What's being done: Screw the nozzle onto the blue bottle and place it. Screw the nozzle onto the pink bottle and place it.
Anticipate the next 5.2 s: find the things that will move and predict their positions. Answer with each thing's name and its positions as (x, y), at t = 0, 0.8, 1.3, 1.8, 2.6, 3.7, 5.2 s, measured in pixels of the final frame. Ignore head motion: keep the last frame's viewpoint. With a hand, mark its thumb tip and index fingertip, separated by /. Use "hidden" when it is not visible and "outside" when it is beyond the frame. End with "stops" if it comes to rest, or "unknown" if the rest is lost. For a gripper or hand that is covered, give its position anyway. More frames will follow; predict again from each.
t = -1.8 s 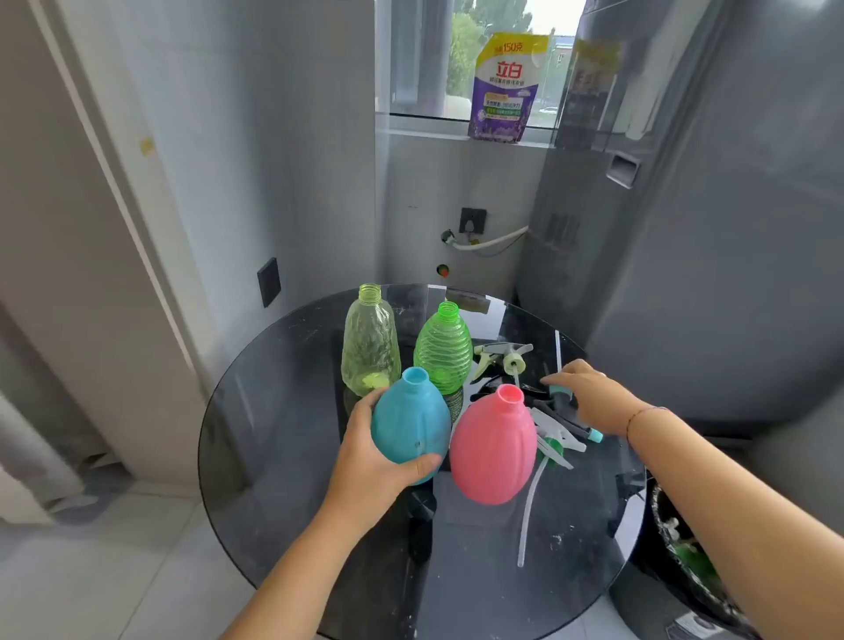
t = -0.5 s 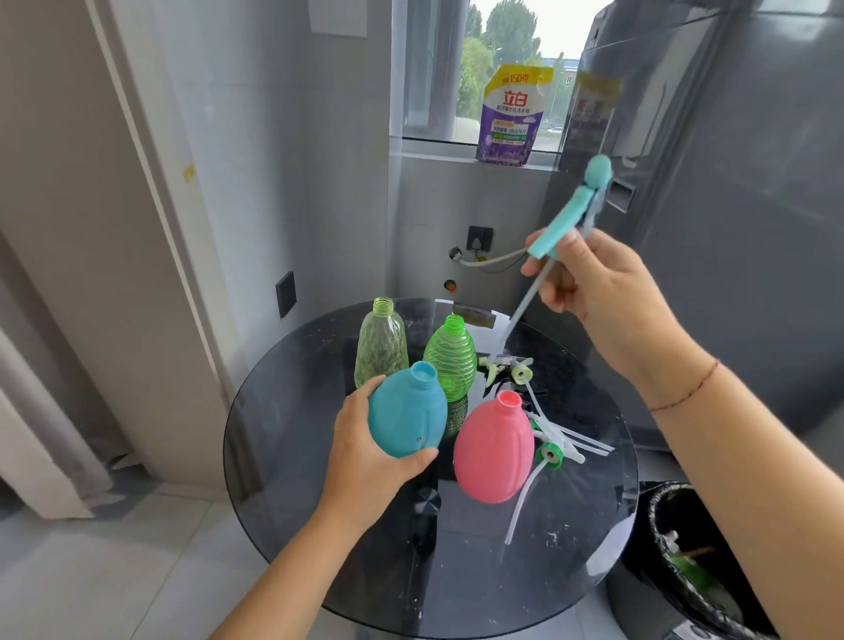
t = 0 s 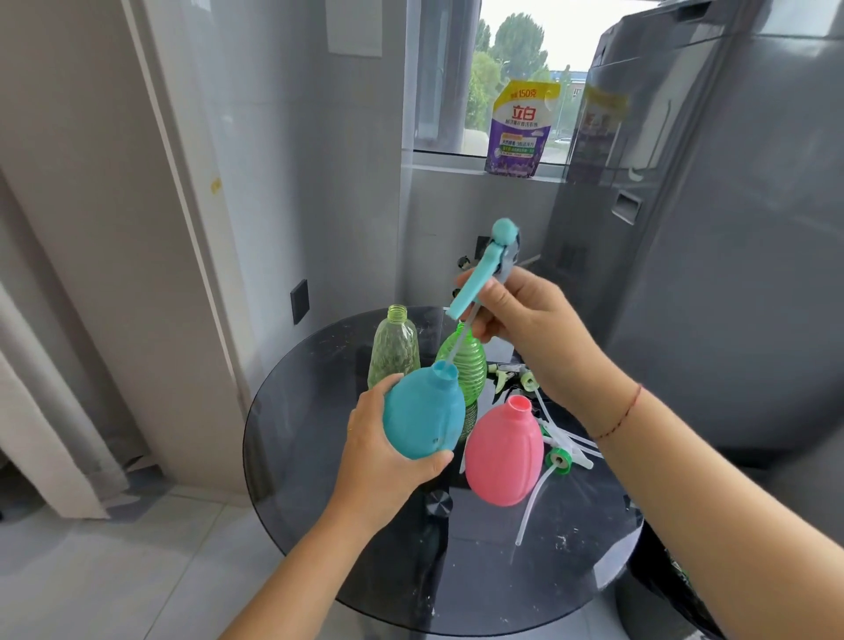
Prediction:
blue bottle: (425, 412) (453, 480) (448, 430) (457, 438) (333, 405) (316, 359) (316, 359)
blue and grey spray nozzle: (492, 260) (487, 317) (446, 297) (463, 300) (325, 316) (313, 289) (313, 289)
pink bottle: (504, 453) (504, 453) (504, 453) (504, 453) (504, 453) (504, 453) (464, 434)
left hand: (455, 456)/(413, 378) (446, 460)/(495, 431) (455, 444)/(463, 392) (468, 466)/(467, 389) (366, 440)/(328, 374) (355, 424)/(323, 373) (490, 479)/(450, 401)
right hand: (478, 282)/(462, 292) (456, 340)/(417, 367) (469, 331)/(435, 338) (464, 333)/(433, 340) (328, 417)/(366, 373) (329, 397)/(349, 349) (512, 370)/(517, 390)

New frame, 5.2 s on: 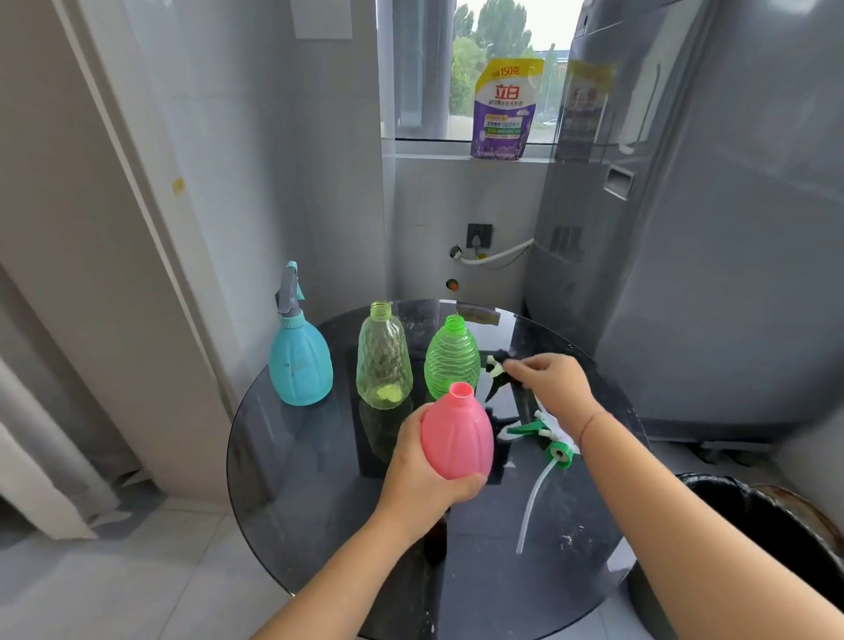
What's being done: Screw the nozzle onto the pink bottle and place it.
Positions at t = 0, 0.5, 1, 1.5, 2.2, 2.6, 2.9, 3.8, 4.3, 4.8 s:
pink bottle: (456, 435) (468, 440) (466, 437) (486, 512) (462, 428) (479, 475) (475, 434) (472, 436) (449, 438) (322, 416)
black spray nozzle: (508, 373) (536, 244) (475, 307) (473, 353) (494, 334) (493, 345) (515, 335) (508, 333) (481, 342) (311, 327)
left hand: (488, 481)/(441, 401) (503, 494)/(455, 404) (497, 485)/(451, 395) (485, 535)/(522, 477) (515, 467)/(429, 394) (490, 513)/(498, 444) (527, 489)/(453, 402) (530, 483)/(446, 396) (505, 474)/(435, 405) (368, 427)/(296, 389)
right hand: (506, 362)/(513, 383) (541, 263)/(535, 277) (478, 344)/(472, 330) (497, 378)/(452, 377) (461, 368)/(474, 349) (483, 378)/(462, 372) (481, 366)/(478, 358) (475, 368)/(476, 352) (453, 373)/(446, 366) (385, 348)/(413, 319)

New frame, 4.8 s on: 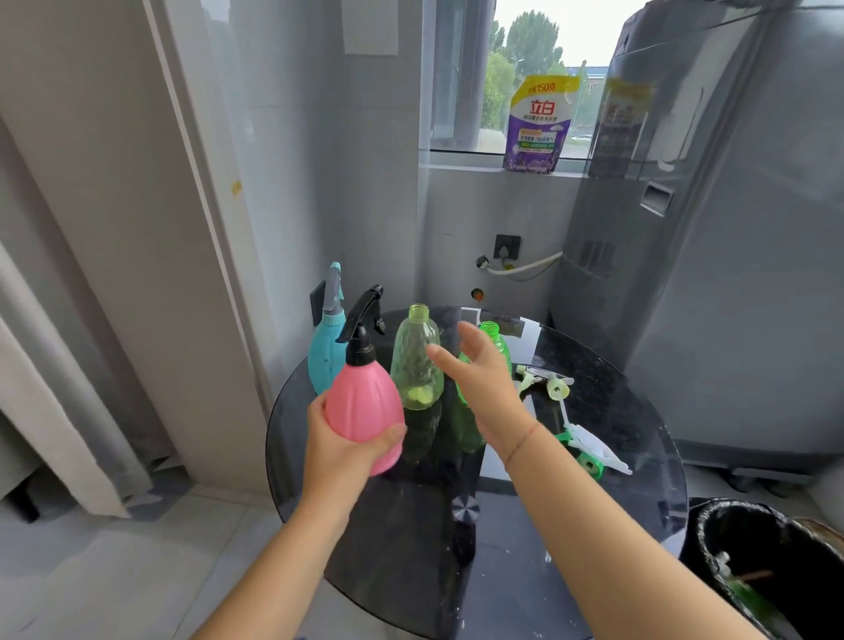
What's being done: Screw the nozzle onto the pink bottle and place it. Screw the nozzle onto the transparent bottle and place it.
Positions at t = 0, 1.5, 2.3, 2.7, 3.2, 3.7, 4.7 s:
pink bottle: (363, 409) (408, 353) (402, 365) stops
black spray nozzle: (361, 323) (411, 290) (405, 296) stops
transparent yellowish bottle: (417, 359) (478, 410) (467, 421) (458, 439) (465, 444) (468, 437) (489, 459)
pale green and grey spray nozzle: (543, 379) (543, 379) (543, 379) (543, 379) (542, 380) (550, 334) (617, 139)
left hand: (404, 423)/(336, 383) (434, 366)/(374, 348) (420, 435)/(410, 389) (486, 488)/(457, 426) (493, 491)/(460, 417) (497, 487)/(464, 410) (517, 513)/(483, 432)
right hand: (424, 348)/(449, 322) (451, 427)/(485, 380) (436, 443)/(465, 393) (438, 463)/(456, 410) (553, 376)/(582, 390) (555, 346)/(564, 355) (593, 186)/(573, 184)

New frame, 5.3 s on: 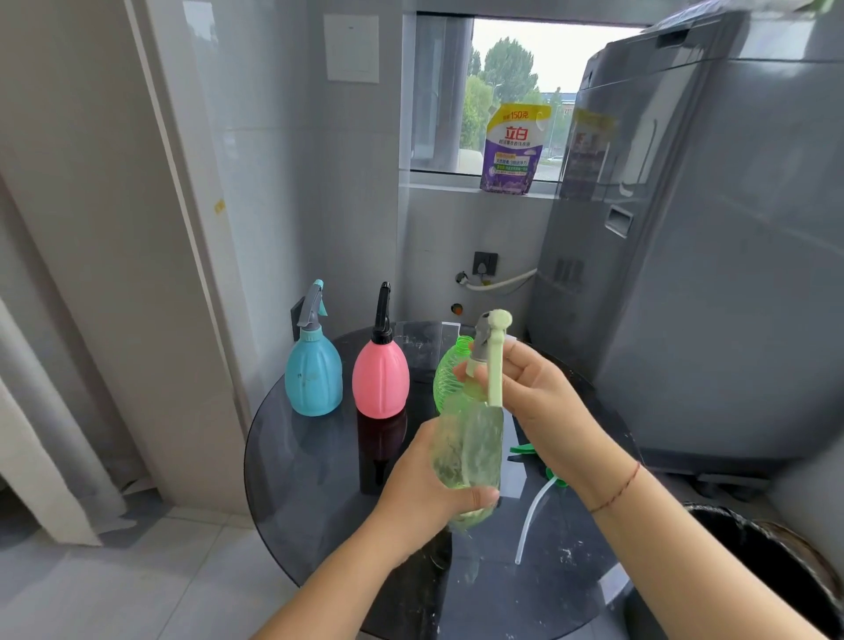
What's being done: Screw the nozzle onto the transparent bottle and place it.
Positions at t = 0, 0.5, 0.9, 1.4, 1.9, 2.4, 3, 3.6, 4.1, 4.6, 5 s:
transparent yellowish bottle: (468, 451) (483, 488) (473, 492) (478, 431) (481, 443) (488, 425) (485, 428) (487, 447) (492, 424) (492, 451) (486, 437)
pale green and grey spray nozzle: (491, 346) (512, 338) (519, 343) (507, 336) (534, 334) (536, 323) (498, 317) (511, 310) (540, 330) (522, 321) (520, 330)
left hand: (503, 491)/(469, 417) (502, 512)/(522, 452) (479, 485)/(517, 458) (516, 469)/(456, 402) (520, 475)/(473, 427) (526, 477)/(475, 424) (535, 474)/(478, 424) (514, 487)/(498, 424) (528, 479)/(476, 416) (534, 499)/(489, 428) (530, 501)/(476, 421)
right hand: (473, 368)/(466, 353) (492, 369)/(463, 362) (501, 372)/(468, 369) (486, 356)/(497, 358) (497, 349)/(489, 358) (496, 345)/(480, 352) (482, 356)/(474, 353) (508, 346)/(490, 359) (496, 346)/(492, 360) (487, 352)/(467, 362) (482, 365)/(467, 361)

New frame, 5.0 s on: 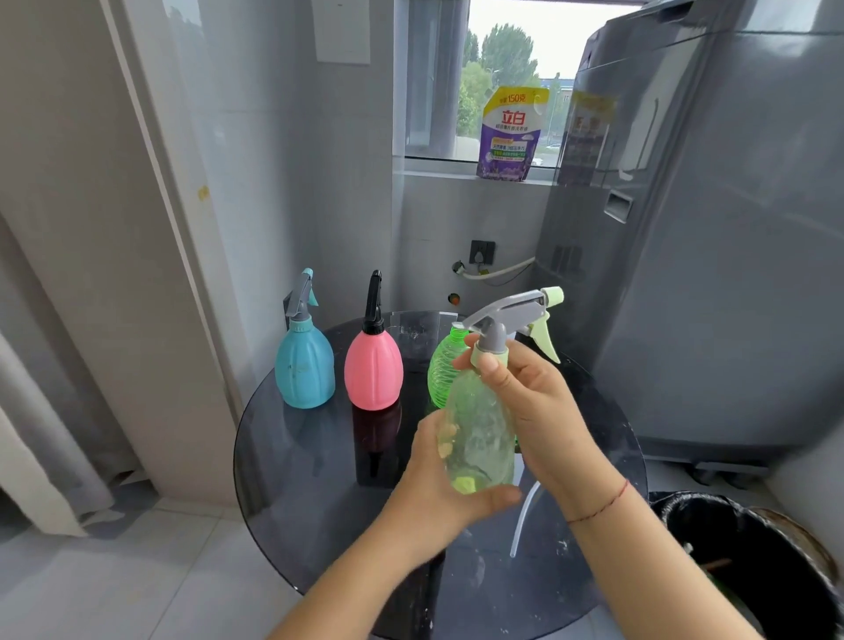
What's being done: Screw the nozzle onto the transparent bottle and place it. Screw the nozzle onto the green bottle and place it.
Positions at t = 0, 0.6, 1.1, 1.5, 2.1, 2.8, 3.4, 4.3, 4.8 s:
transparent yellowish bottle: (479, 429) (416, 391) (446, 372) (451, 354) (448, 362) stops
pale green and grey spray nozzle: (514, 317) (419, 310) (452, 304) (455, 289) stops
green ribbed bottle: (446, 367) (446, 367) (502, 353) (521, 355) (530, 386) (469, 489) (471, 486) (496, 531) (506, 513)
white and green spray nozzle: hidden (543, 419) (543, 419) (543, 419) (543, 419) (541, 447) (606, 272) (515, 354) (492, 369)
left hand: (525, 494)/(470, 412) (450, 421)/(396, 388) (475, 398)/(420, 372) (482, 373)/(416, 357) (538, 463)/(467, 374) (494, 532)/(446, 443) (492, 532)/(443, 437) (485, 516)/(516, 464) (520, 541)/(507, 457)
right hand: (475, 354)/(459, 349) (453, 377)/(494, 341) (482, 378)/(507, 345) (496, 386)/(519, 350) (500, 430)/(507, 378) (538, 451)/(563, 460) (587, 283)/(618, 284) (508, 377)/(475, 333) (486, 385)/(477, 367)

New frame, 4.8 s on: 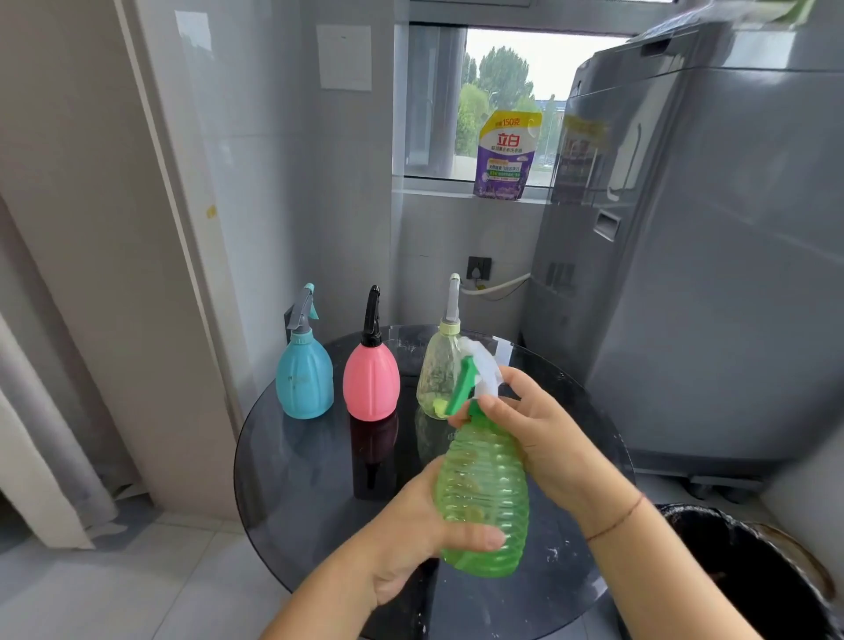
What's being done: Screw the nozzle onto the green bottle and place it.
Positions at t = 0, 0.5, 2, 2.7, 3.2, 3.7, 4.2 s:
green ribbed bottle: (481, 495) (492, 476) (482, 481) (519, 407) (499, 383) (486, 384) (480, 385)
white and green spray nozzle: (477, 376) (530, 364) (508, 370) (535, 335) (505, 326) (492, 326) (485, 327)
left hand: (508, 542)/(497, 463) (518, 525)/(514, 475) (520, 538)/(480, 456) (524, 447)/(476, 388) (521, 440)/(480, 388) (514, 439)/(470, 389) (507, 436)/(461, 389)
right hand: (477, 394)/(469, 377) (507, 381)/(501, 366) (483, 387)/(461, 412) (501, 420)/(532, 385) (486, 400)/(508, 362) (475, 402)/(496, 361) (466, 401)/(491, 364)

